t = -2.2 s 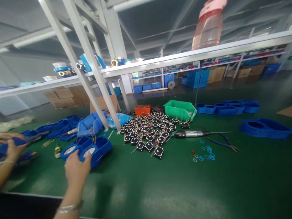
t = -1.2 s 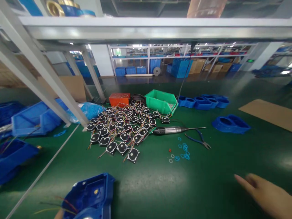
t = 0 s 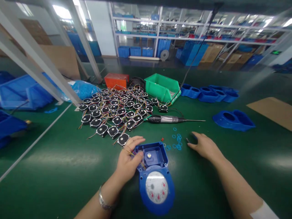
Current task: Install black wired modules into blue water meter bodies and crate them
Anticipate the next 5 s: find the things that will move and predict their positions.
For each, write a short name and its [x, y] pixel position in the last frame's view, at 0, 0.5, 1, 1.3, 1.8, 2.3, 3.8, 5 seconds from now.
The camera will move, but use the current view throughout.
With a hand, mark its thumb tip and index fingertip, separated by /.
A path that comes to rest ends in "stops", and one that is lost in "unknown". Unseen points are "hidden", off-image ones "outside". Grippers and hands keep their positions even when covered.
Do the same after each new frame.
blue water meter body: [154, 178] [153, 172] [152, 172] [152, 173] [153, 172] [152, 170] [153, 179] [153, 179]
blue-handled pliers: [193, 140] [144, 142] [137, 141] [136, 140] [192, 133] [201, 140] stops
black wired module: [123, 139] [123, 139] [123, 139] [123, 139] [123, 139] [123, 139] [148, 131] [155, 154]
left hand: [142, 150]/[146, 141] [141, 151]/[145, 144] [141, 151]/[146, 144] [140, 151]/[145, 144] [141, 153]/[146, 144] [141, 153]/[145, 142] [138, 150]/[135, 132] [129, 165]/[138, 167]
right hand: [190, 142]/[193, 131] [163, 157]/[160, 130] [157, 155]/[155, 132] [156, 155]/[155, 132] [195, 137]/[198, 125] [145, 134]/[138, 127] [148, 138]/[143, 129] [158, 160]/[151, 156]

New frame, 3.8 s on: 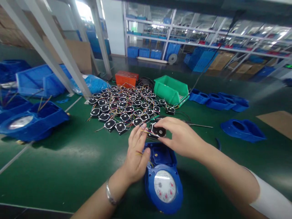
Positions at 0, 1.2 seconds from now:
black wired module: [158, 130] [164, 153]
left hand: [147, 148]/[148, 129] [138, 160]/[147, 164]
right hand: [159, 137]/[154, 127] [167, 159]/[160, 155]

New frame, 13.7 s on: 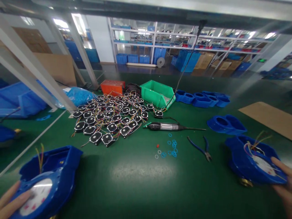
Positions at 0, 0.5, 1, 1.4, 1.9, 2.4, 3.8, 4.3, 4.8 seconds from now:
blue water meter body: hidden [120, 184] [131, 180] stops
black wired module: [133, 125] [133, 125] [133, 125] [133, 125] [135, 132] [140, 126] [131, 157] [130, 158] [129, 158]

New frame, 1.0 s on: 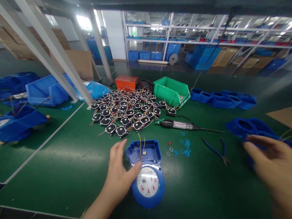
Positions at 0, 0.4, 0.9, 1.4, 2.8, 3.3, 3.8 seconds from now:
black wired module: [145, 120] [145, 120] [147, 128] [154, 122] [147, 150] [146, 150] [144, 151]
left hand: [139, 160]/[127, 141] [142, 146]/[144, 148] [140, 147]/[142, 150] [138, 146]/[143, 137] [132, 154]/[137, 154] [132, 153]/[135, 158] [130, 151]/[136, 155]
right hand: [229, 142]/[233, 135] [152, 128]/[148, 125] [147, 133]/[147, 128] [153, 128]/[153, 121] [152, 156]/[144, 148] [152, 157]/[145, 151] [149, 156]/[145, 156]

